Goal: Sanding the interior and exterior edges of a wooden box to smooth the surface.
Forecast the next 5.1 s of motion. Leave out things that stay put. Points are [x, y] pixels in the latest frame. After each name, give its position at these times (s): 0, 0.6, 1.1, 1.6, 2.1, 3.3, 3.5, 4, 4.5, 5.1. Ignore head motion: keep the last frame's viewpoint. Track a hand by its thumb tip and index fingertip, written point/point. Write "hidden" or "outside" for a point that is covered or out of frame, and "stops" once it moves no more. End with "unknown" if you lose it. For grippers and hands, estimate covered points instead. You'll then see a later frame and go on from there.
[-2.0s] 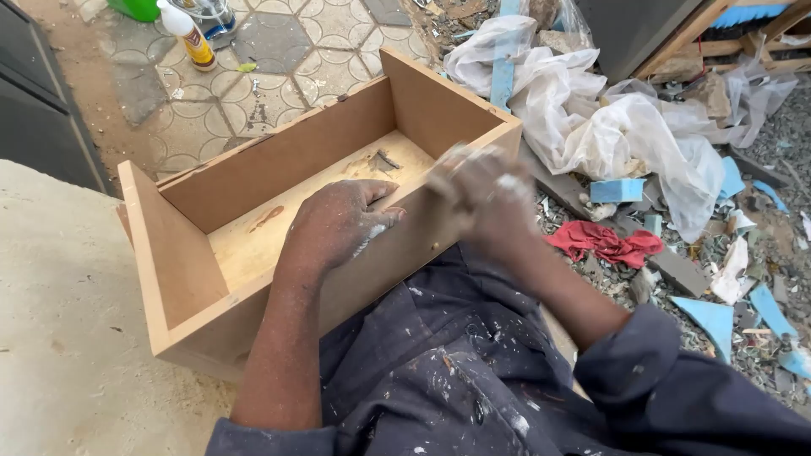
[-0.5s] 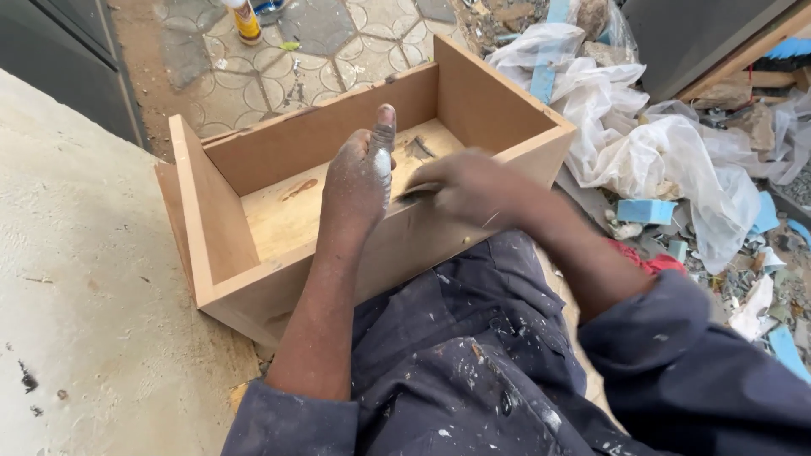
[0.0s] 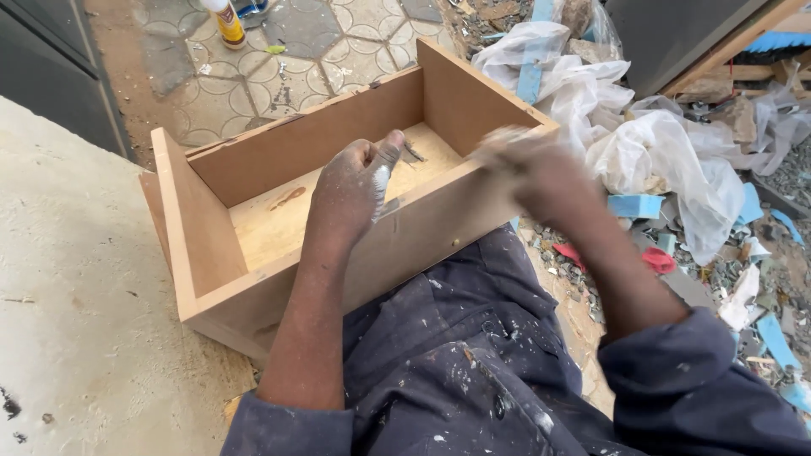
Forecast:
open wooden box: [348, 196] [353, 194] [356, 198] [366, 199] [365, 198] [345, 204] stops
folded teal and gray sandpaper: [507, 155] [501, 153] [539, 131] [462, 170] [440, 183] [576, 138] [576, 133] [541, 145] [578, 116] [546, 140]
left hand: [397, 138]/[387, 174] [415, 184]/[430, 177] [420, 190]/[429, 182] [427, 158]/[426, 184] [433, 163]/[425, 193] [447, 191]/[431, 198] [439, 193]/[431, 201] [429, 188]/[425, 200] [432, 187]/[426, 201] [435, 185]/[430, 203]
right hand: [519, 187]/[476, 153] [523, 191]/[508, 167] [525, 189]/[527, 181] [467, 239]/[463, 227] [433, 234]/[436, 209] [570, 143]/[580, 135] [572, 148]/[586, 138] [519, 175]/[549, 143] [558, 135]/[572, 112] [532, 144]/[520, 153]

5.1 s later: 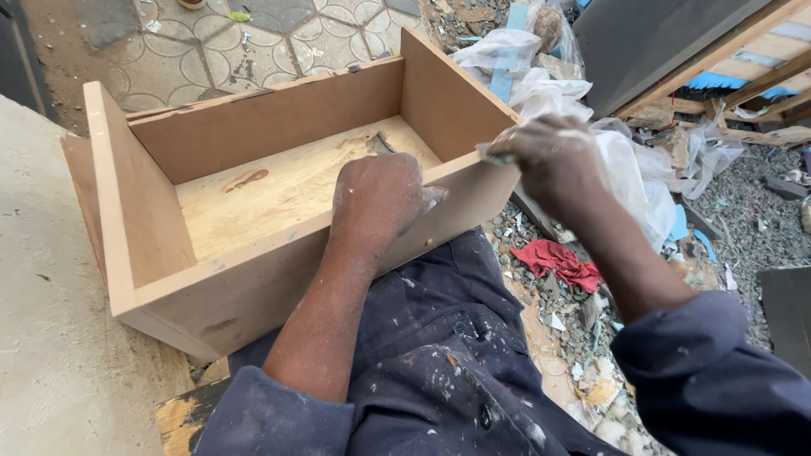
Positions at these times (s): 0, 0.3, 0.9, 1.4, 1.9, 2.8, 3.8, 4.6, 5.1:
open wooden box: [304, 193] [303, 188] [283, 183] [285, 183] [299, 187] [297, 178] [295, 179] [314, 183] [333, 183]
folded teal and gray sandpaper: [520, 146] [506, 165] [538, 156] [545, 159] [533, 161] [548, 163] [496, 154] [490, 166] [428, 201]
left hand: [409, 182]/[402, 201] [420, 190]/[408, 201] [425, 198]/[423, 208] [435, 205]/[422, 210] [429, 209]/[420, 214] [435, 210]/[424, 214] [436, 202]/[395, 168] [422, 198]/[403, 192] [434, 126]/[403, 141]
right hand: [506, 149]/[493, 157] [499, 164]/[485, 166] [532, 164]/[520, 151] [547, 169]/[531, 155] [532, 173]/[520, 166] [543, 173]/[536, 164] [517, 157]/[488, 164] [483, 191]/[485, 179] [423, 206]/[406, 193]

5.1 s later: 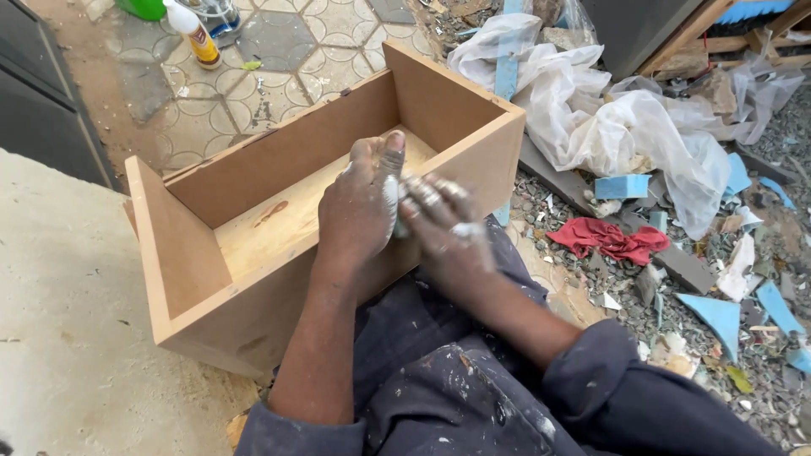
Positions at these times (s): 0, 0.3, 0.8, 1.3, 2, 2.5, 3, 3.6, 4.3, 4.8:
open wooden box: [323, 205] [328, 203] [317, 204] [306, 197] [305, 194] [299, 196] [307, 205] [299, 208] [308, 207] [300, 203]
folded teal and gray sandpaper: [424, 205] [526, 126] [492, 159] [516, 149] [527, 133] [461, 183] [437, 165] [467, 140] [432, 187] [422, 195]
left hand: [401, 137]/[386, 154] [398, 136]/[387, 155] [416, 194]/[398, 184] [422, 198]/[400, 189] [425, 197]/[402, 187] [420, 199]/[396, 188] [394, 203]/[381, 195] [335, 237]/[332, 237] [335, 232]/[331, 232] [341, 226]/[332, 237]
right hand: [420, 211]/[402, 201] [512, 162]/[511, 148] [497, 147]/[490, 160] [499, 155]/[500, 158] [507, 151]/[504, 148] [479, 169]/[461, 167] [467, 162]/[427, 167] [481, 147]/[469, 151] [443, 210]/[443, 200] [409, 199]/[407, 193]

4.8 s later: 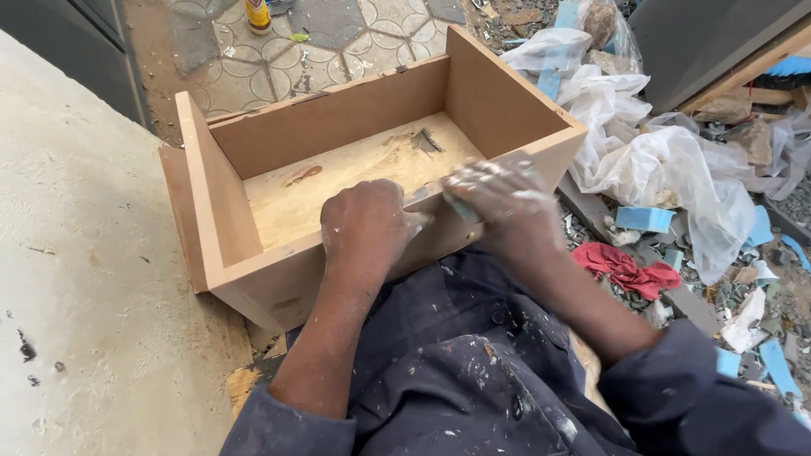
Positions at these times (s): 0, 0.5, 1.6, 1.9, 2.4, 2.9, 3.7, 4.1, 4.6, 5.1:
open wooden box: [367, 177] [369, 181] [382, 189] [380, 187] [375, 190] [364, 186] [366, 183] [361, 183] [367, 189] [379, 203]
folded teal and gray sandpaper: [484, 187] [525, 139] [470, 192] [582, 125] [604, 133] [520, 170] [482, 189] [494, 176] [544, 108] [434, 145]
left hand: [404, 206]/[392, 216] [395, 210]/[390, 215] [410, 215]/[391, 206] [416, 219]/[391, 199] [423, 221]/[393, 196] [422, 217]/[397, 199] [422, 214]/[403, 207] [421, 215]/[397, 206] [426, 215]/[387, 192] [430, 178]/[407, 165]
right hand: [471, 190]/[469, 184] [513, 164]/[501, 161] [453, 241]/[445, 206] [566, 173]/[565, 169] [587, 137]/[570, 130] [530, 183]/[528, 183] [481, 206]/[478, 200] [491, 205]/[488, 208] [539, 126]/[538, 97] [426, 148]/[433, 133]

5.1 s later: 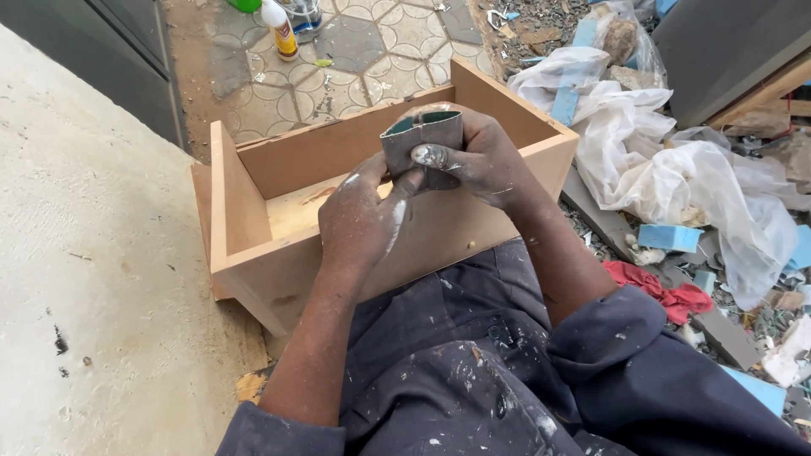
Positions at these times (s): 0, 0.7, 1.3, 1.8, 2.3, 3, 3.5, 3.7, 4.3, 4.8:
open wooden box: [374, 203] [384, 191] [380, 197] [388, 193] [388, 182] [389, 192] [388, 191] [394, 185] [401, 187] [396, 183]
folded teal and gray sandpaper: [423, 148] [394, 178] [372, 192] [397, 182] [386, 202] [422, 196] [437, 194] [394, 200] [436, 191] [409, 195]
left hand: [419, 178]/[401, 168] [375, 221]/[382, 190] [363, 233]/[368, 213] [397, 219]/[413, 190] [384, 222]/[410, 196] [394, 233]/[413, 193] [419, 221]/[439, 198] [398, 228]/[408, 210] [432, 222]/[435, 196] [409, 235]/[422, 204]
right hand: [413, 149]/[420, 136] [450, 159]/[469, 182] [476, 145]/[499, 176] [489, 147]/[503, 177] [485, 145]/[501, 173] [485, 143]/[501, 176] stops

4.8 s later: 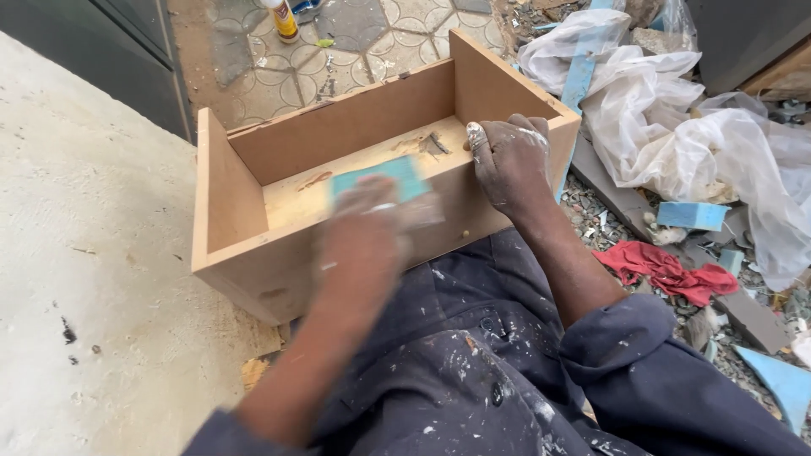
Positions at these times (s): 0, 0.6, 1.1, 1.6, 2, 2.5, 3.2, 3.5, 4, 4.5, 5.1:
open wooden box: [375, 177] [373, 185] [366, 178] [365, 182] [363, 187] [367, 192] [365, 184] stops
folded teal and gray sandpaper: [385, 190] [433, 179] [360, 200] [382, 195] [418, 180] [426, 183] [398, 189] [456, 164] [444, 162] [440, 166] [452, 157]
left hand: [387, 231]/[400, 199] [422, 211]/[436, 182] [368, 231]/[374, 206] [372, 229]/[381, 221] [394, 214]/[413, 198] [402, 217]/[427, 205] [380, 226]/[411, 200] [431, 206]/[461, 183] [419, 196]/[439, 195] [409, 199]/[440, 181] [429, 185]/[455, 171]
right hand: [469, 129]/[481, 159] [470, 123]/[474, 154] [473, 122]/[468, 144] [480, 126]/[463, 131] [481, 125]/[464, 131] [483, 127]/[461, 131] [486, 117]/[461, 124] [489, 115]/[463, 128] [487, 111]/[464, 138] [489, 107]/[465, 142] [487, 109]/[465, 125]

